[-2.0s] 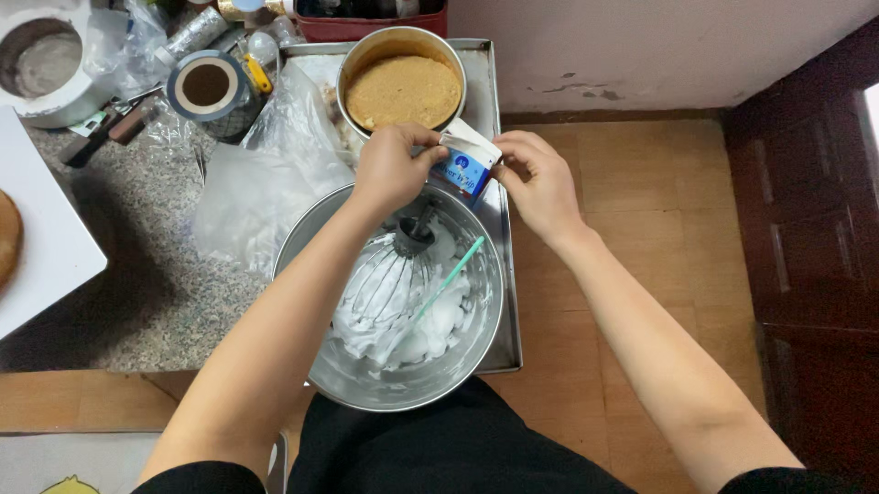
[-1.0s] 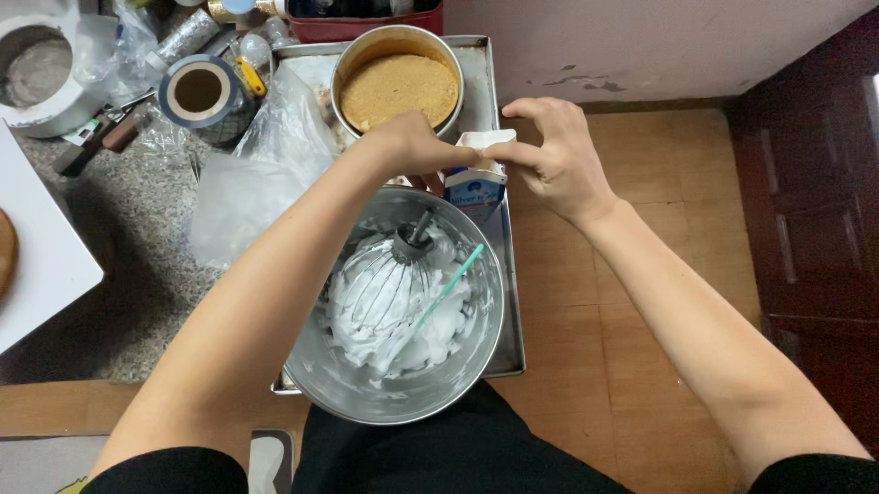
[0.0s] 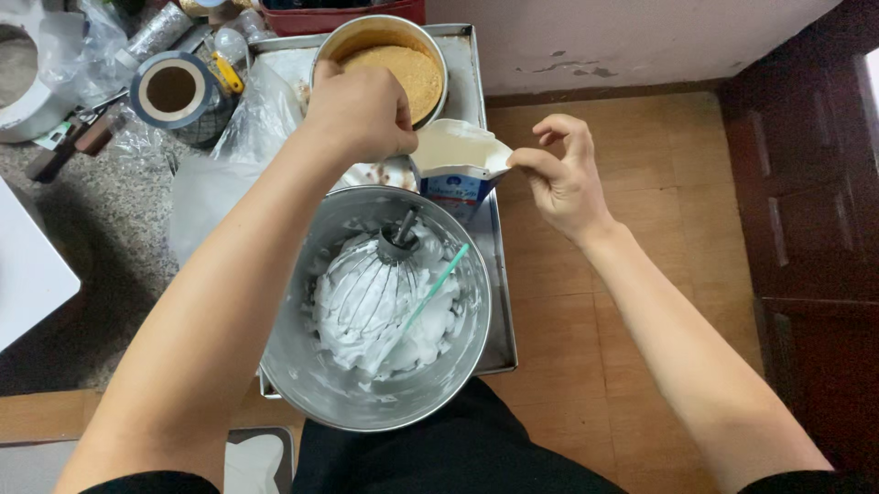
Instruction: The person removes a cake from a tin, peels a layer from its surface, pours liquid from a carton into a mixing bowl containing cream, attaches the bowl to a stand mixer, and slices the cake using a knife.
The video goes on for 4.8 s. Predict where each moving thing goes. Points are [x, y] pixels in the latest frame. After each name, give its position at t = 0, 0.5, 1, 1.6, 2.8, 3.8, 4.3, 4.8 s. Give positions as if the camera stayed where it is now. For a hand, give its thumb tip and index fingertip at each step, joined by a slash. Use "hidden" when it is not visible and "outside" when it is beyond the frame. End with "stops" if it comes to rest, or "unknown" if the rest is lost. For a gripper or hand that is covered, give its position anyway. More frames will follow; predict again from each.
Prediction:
blue cream carton: [459, 167] [453, 161] [447, 152] [448, 151] [454, 169] [561, 256] [537, 278] [523, 281]
wire whisk attachment: [375, 280] [375, 280] [375, 280] [375, 280] [375, 280] [376, 252] [369, 255] [335, 266]
left hand: [399, 143]/[392, 140] [413, 138]/[401, 145] [406, 130]/[400, 136] [405, 131]/[397, 141] [327, 213]/[324, 198] [377, 213]/[381, 214] [368, 217]/[363, 218] [318, 273]/[315, 264]
right hand: [525, 165]/[514, 160] [512, 188]/[513, 179] [598, 180]/[596, 181] [521, 230]/[529, 244] [443, 221]/[456, 182] [555, 304]/[593, 247] [554, 331]/[574, 271] [554, 309]/[573, 265]

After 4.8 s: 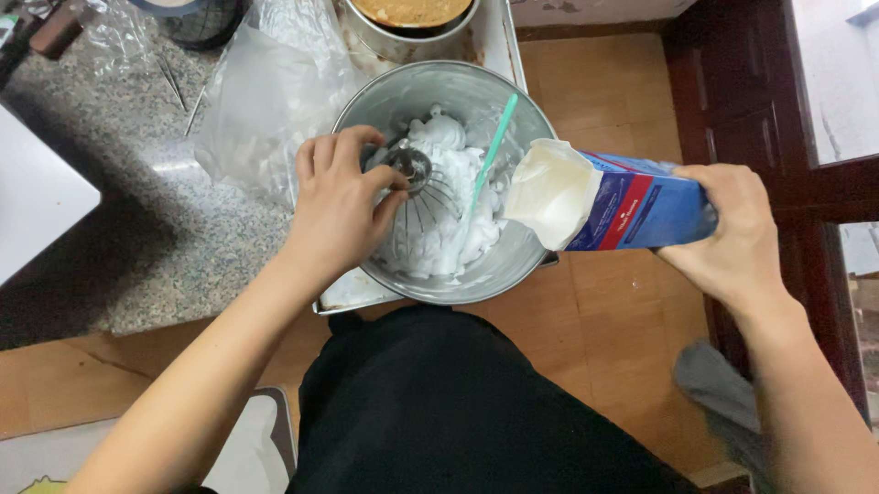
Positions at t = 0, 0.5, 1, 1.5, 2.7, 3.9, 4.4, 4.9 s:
blue cream carton: [614, 202] [606, 189] [615, 181] [613, 183] [602, 183] [574, 2] [522, 17] [497, 50]
steel mixing bowl: [444, 182] [444, 182] [444, 182] [444, 182] [444, 182] [444, 182] [438, 208] [429, 235]
wire whisk attachment: [416, 192] [428, 183] [424, 176] [424, 178] [419, 176] [400, 211] stops
left hand: [401, 199]/[399, 189] [389, 191]/[408, 176] [385, 189]/[406, 180] [383, 189]/[406, 180] [379, 191]/[404, 179] [350, 197]/[339, 160] [297, 250]/[321, 275] [267, 279]/[288, 295]
right hand: [645, 229]/[679, 180] [660, 201]/[682, 154] [664, 190]/[683, 151] [662, 189]/[678, 149] [634, 212]/[656, 149] [524, 94]/[565, 31] [493, 105]/[557, 48] [538, 119]/[508, 143]

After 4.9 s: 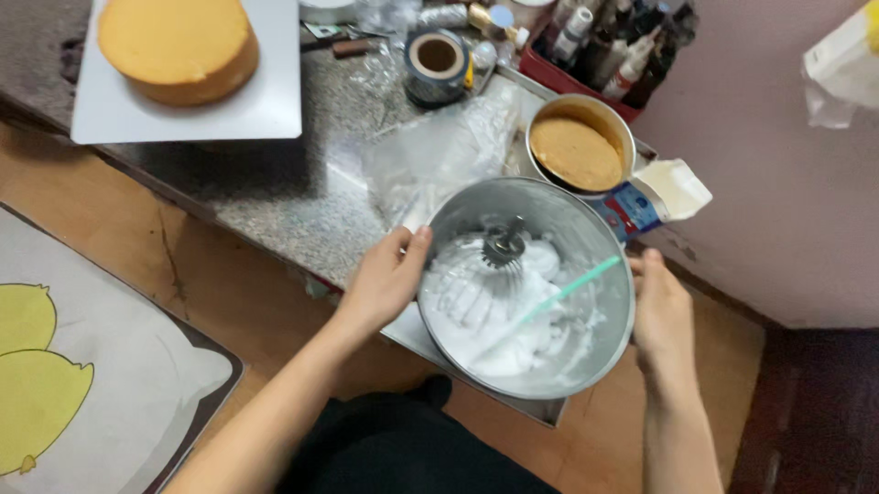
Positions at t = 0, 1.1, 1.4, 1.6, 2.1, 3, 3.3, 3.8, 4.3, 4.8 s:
steel mixing bowl: [525, 287] outside outside outside outside outside stops
wire whisk attachment: [490, 272] [490, 272] [490, 272] [490, 272] [490, 272] outside outside outside stops
mint green spatula: [544, 305] [544, 305] [544, 305] [544, 305] [544, 305] outside outside outside outside outside
left hand: [427, 228]/[416, 253] outside outside outside outside outside outside outside stops
right hand: [653, 255]/[617, 265] outside outside outside outside outside outside outside outside outside

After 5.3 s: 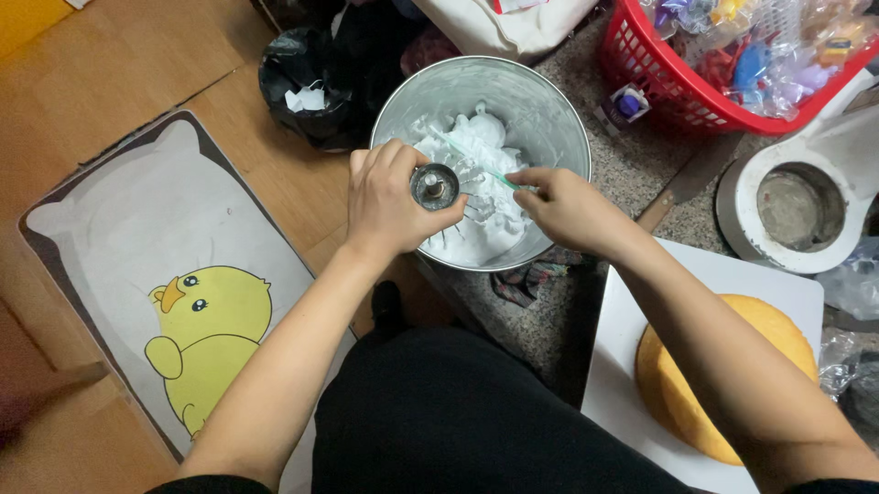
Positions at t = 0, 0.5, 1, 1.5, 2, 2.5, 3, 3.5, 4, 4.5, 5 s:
mint green spatula: [481, 166] [543, 166] [511, 189] [495, 165] [525, 156] [504, 187] [515, 153] [521, 196] [510, 154] [478, 169] [519, 195]
right hand: [518, 196]/[512, 180] [600, 201]/[583, 191] [559, 222]/[552, 210] [538, 196]/[533, 186] [583, 195]/[572, 183] [556, 223]/[547, 206] [563, 188]/[558, 205] [572, 232]/[566, 220] [541, 196]/[539, 163] [530, 223]/[513, 194] [596, 257]/[574, 223]

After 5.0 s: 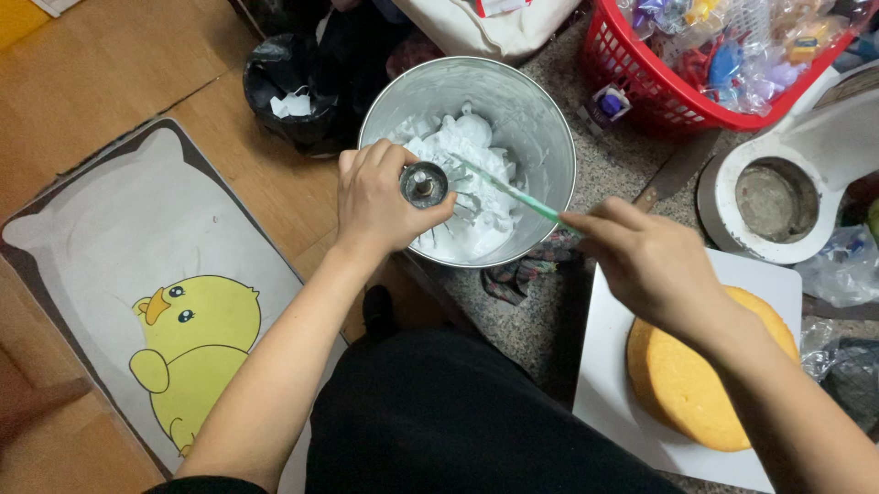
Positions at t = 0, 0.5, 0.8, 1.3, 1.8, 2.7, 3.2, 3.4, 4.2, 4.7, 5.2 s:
wire whisk attachment: [429, 192] [430, 193] [430, 193] [428, 193] [427, 194] [430, 194] [430, 197] [431, 198] [455, 229] stops
mint green spatula: [511, 191] [495, 157] [471, 163] [528, 169] [507, 183] [513, 153] [515, 198] [553, 218] [776, 389] outside outside
left hand: [452, 198]/[413, 169] [454, 201]/[416, 169] [455, 201]/[417, 170] [451, 198]/[413, 171] [453, 200]/[415, 171] [450, 199]/[413, 169] [452, 200]/[412, 174] [456, 200]/[419, 172] [699, 371]/[686, 273] outside outside
right hand: [588, 250]/[566, 217] [542, 199]/[532, 171] [517, 211]/[502, 189] [588, 234]/[564, 204] [554, 232]/[531, 206] [548, 207]/[548, 173] [572, 250]/[553, 218] [606, 277]/[598, 246] [722, 464]/[749, 470] outside outside

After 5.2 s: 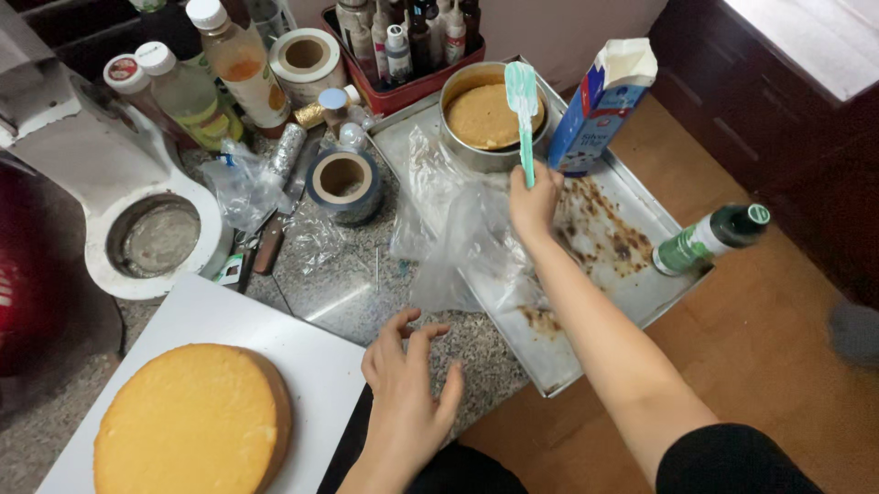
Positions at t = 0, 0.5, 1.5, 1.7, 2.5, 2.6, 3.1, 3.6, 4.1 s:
steel mixing bowl: outside outside outside outside outside outside outside outside [68, 180]
left hand: [458, 370]/[442, 330] [444, 340]/[427, 301] outside outside outside outside outside outside outside
right hand: [519, 169]/[525, 165] [518, 135]/[543, 121] outside outside/[101, 469] outside outside outside outside [90, 110]/[90, 107]

